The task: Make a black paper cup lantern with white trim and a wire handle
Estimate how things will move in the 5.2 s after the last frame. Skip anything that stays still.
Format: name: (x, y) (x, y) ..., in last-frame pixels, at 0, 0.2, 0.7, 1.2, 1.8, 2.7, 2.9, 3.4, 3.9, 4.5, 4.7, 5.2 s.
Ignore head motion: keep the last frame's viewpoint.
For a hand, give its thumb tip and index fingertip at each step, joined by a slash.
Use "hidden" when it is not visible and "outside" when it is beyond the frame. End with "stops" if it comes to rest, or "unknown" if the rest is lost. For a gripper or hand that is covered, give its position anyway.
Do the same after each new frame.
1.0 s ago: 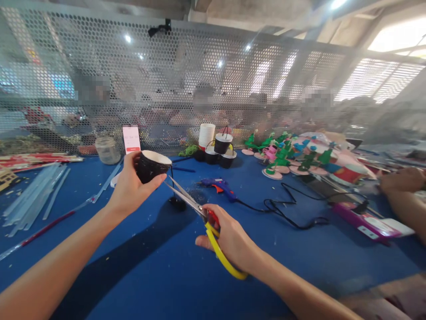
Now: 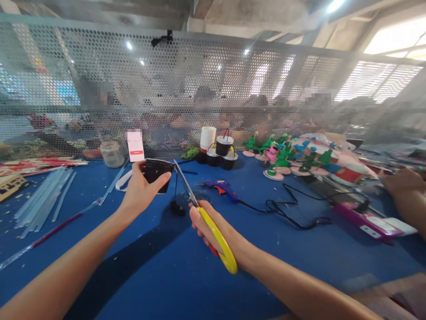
black paper cup: (157, 174) (163, 179) (165, 189) (166, 193) (167, 195) (158, 173) (170, 185) (203, 183) (193, 199) (205, 184) (180, 220) (175, 217)
red and yellow scissors: (198, 210) (198, 208) (203, 205) (202, 206) (203, 206) (227, 227) stops
black yarn ball: (177, 209) (177, 209) (177, 209) (177, 209) (177, 209) (177, 209) (177, 209) hidden hidden (175, 211) (168, 195) (176, 151)
left hand: (168, 173)/(152, 163) (169, 170)/(163, 170) (170, 176)/(171, 182) (170, 179)/(173, 186) (173, 181)/(174, 188) (156, 167)/(164, 165) (171, 178)/(175, 171) (188, 215)/(185, 222) (188, 199)/(179, 200) (177, 212)/(178, 206) (172, 196)/(171, 197) (178, 154)/(177, 150)
right hand: (190, 207)/(191, 213) (187, 212)/(191, 203) (190, 218)/(200, 201) (191, 215)/(199, 203) (195, 212)/(200, 204) (229, 231)/(224, 220) (196, 206)/(201, 176) (211, 174)/(211, 163) (190, 195)/(195, 183) (200, 188)/(206, 178) (182, 228)/(182, 210) (175, 235)/(173, 210)

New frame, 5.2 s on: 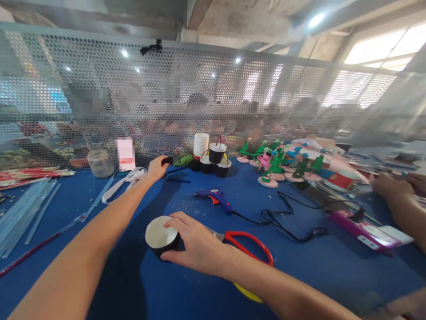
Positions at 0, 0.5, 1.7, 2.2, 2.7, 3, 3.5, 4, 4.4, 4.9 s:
black paper cup: (164, 237) (168, 239) (164, 203) (172, 209) (192, 206) (196, 208) (190, 220) (188, 230) (182, 232) (178, 239)
black yarn ball: (168, 161) (178, 177) stops
white ribbon bundle: (132, 177) (140, 179) (135, 179) (146, 176) (132, 184) (136, 182) (134, 187) (133, 187) (132, 189) (131, 189)
left hand: (171, 164)/(170, 159) (149, 169)/(148, 172) (129, 175)/(125, 172) (135, 179)/(136, 180) (173, 249)/(174, 233) (167, 239)/(173, 240) (178, 256)/(179, 271) (183, 263)/(192, 260) (177, 244)/(164, 260) (177, 226)/(167, 239)
right hand: (163, 259)/(162, 229) (170, 258)/(166, 229) (163, 209)/(166, 198) (176, 205)/(182, 208) (199, 205)/(203, 208) (201, 205)/(206, 207) (192, 217)/(195, 219) (187, 232)/(191, 239) (190, 226)/(188, 229) (188, 230)/(189, 237)

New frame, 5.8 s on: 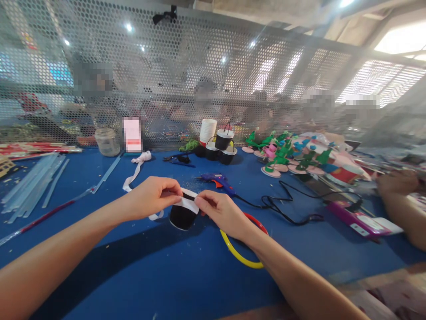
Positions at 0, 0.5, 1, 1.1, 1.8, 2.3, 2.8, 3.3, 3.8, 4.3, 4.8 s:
black paper cup: (184, 211) (185, 209) (183, 218) (185, 215) (190, 204) (194, 209) (197, 226) (206, 249) (192, 272) (189, 274) (187, 278)
white ribbon bundle: (143, 158) (144, 158) (143, 158) (144, 158) (145, 157) (146, 157) (144, 157) (140, 160) (143, 166) stops
left hand: (181, 198)/(180, 201) (181, 199)/(180, 195) (185, 208)/(179, 211) (186, 206)/(179, 208) (184, 187)/(176, 186) (181, 207)/(171, 207) (172, 222)/(167, 225) (179, 215)/(182, 220) (191, 223)/(195, 231) (194, 227)/(196, 233) (193, 227)/(196, 234)
right hand: (194, 199)/(194, 208) (194, 204)/(194, 210) (196, 204)/(190, 200) (201, 200)/(193, 193) (205, 204)/(196, 203) (215, 208)/(208, 214) (225, 226)/(219, 237) (237, 248)/(236, 259) (225, 271)/(225, 281) (222, 272)/(221, 283) (225, 277)/(218, 287)

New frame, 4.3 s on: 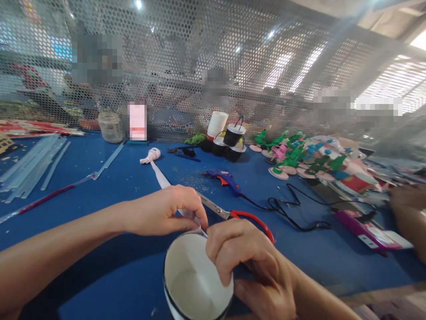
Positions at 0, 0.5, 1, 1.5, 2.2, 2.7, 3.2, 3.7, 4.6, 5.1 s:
black paper cup: (198, 278) (195, 282) (191, 268) (178, 213) stops
red and yellow scissors: (229, 215) (229, 215) (229, 215) (229, 215) (229, 215) (229, 215) (229, 215) (227, 215) (219, 189) (217, 199)
white ribbon bundle: (152, 156) (152, 157) (152, 159) (154, 159) (156, 155) (156, 155) (159, 179) (158, 186) stops
left hand: (203, 226)/(205, 232) (202, 226)/(204, 233) (200, 216)/(197, 223) (169, 157)/(170, 159) (195, 189)/(194, 193) (201, 190)/(196, 192) (167, 152)/(165, 156) (179, 161)/(170, 162) (171, 153)/(167, 158) (174, 155)/(167, 158)
right hand: (236, 280)/(236, 294) (238, 285)/(232, 297) (227, 270)/(220, 279) (194, 226)/(181, 216) (194, 196)/(196, 192) (195, 191)/(197, 193) (218, 194)/(216, 186) (239, 232)/(230, 204) (228, 195)/(207, 193) (239, 202)/(208, 206)

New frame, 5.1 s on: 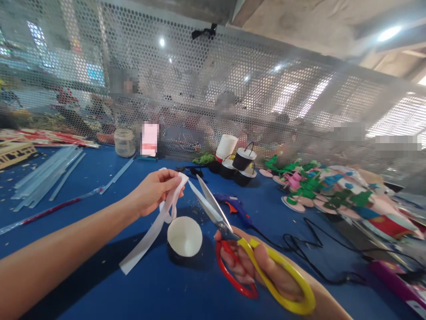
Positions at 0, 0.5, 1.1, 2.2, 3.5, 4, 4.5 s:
red and yellow scissors: (231, 236) (228, 239) (227, 236) (226, 236) (228, 240) (248, 266) (248, 266)
white ribbon bundle: (168, 212) (164, 212) (160, 171) (158, 175) (167, 175) (167, 175) (163, 176)
white ribbon strip: hidden hidden hidden hidden (120, 216) (207, 299) (229, 270)
left hand: (185, 178)/(178, 180) (186, 179)/(179, 181) (185, 183)/(182, 187) (189, 198)/(185, 199) (166, 186)/(162, 193) (227, 272)/(223, 278) (167, 189)/(158, 189)
right hand: (256, 243)/(218, 239) (252, 242)/(215, 241) (251, 243)/(215, 242) (245, 234)/(217, 245) (235, 254)/(227, 240) (210, 296)/(203, 269) (216, 249)/(215, 257)

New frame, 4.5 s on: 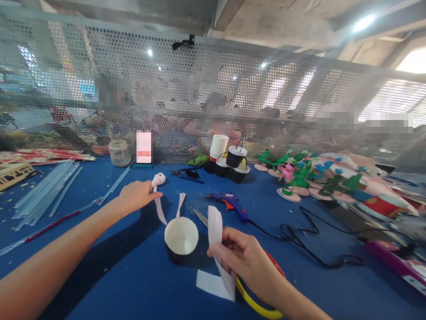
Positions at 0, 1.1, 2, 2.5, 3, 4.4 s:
black paper cup: (181, 239) (181, 239) (177, 201) (174, 198) (172, 195) (172, 195)
white ribbon bundle: (158, 181) (157, 179) (150, 178) stops
white ribbon strip: (223, 265) (224, 271) (225, 265) (223, 264) (208, 260) (208, 234)
left hand: (163, 194)/(154, 195) (151, 186)/(152, 184) (177, 215)/(187, 190) (194, 216)/(193, 190) (229, 279)/(221, 284) (208, 242)/(206, 257)
right hand: (209, 246)/(211, 254) (209, 246)/(213, 255) (214, 237)/(215, 247) (212, 236)/(214, 243) (215, 225)/(217, 231) (225, 214)/(221, 213)

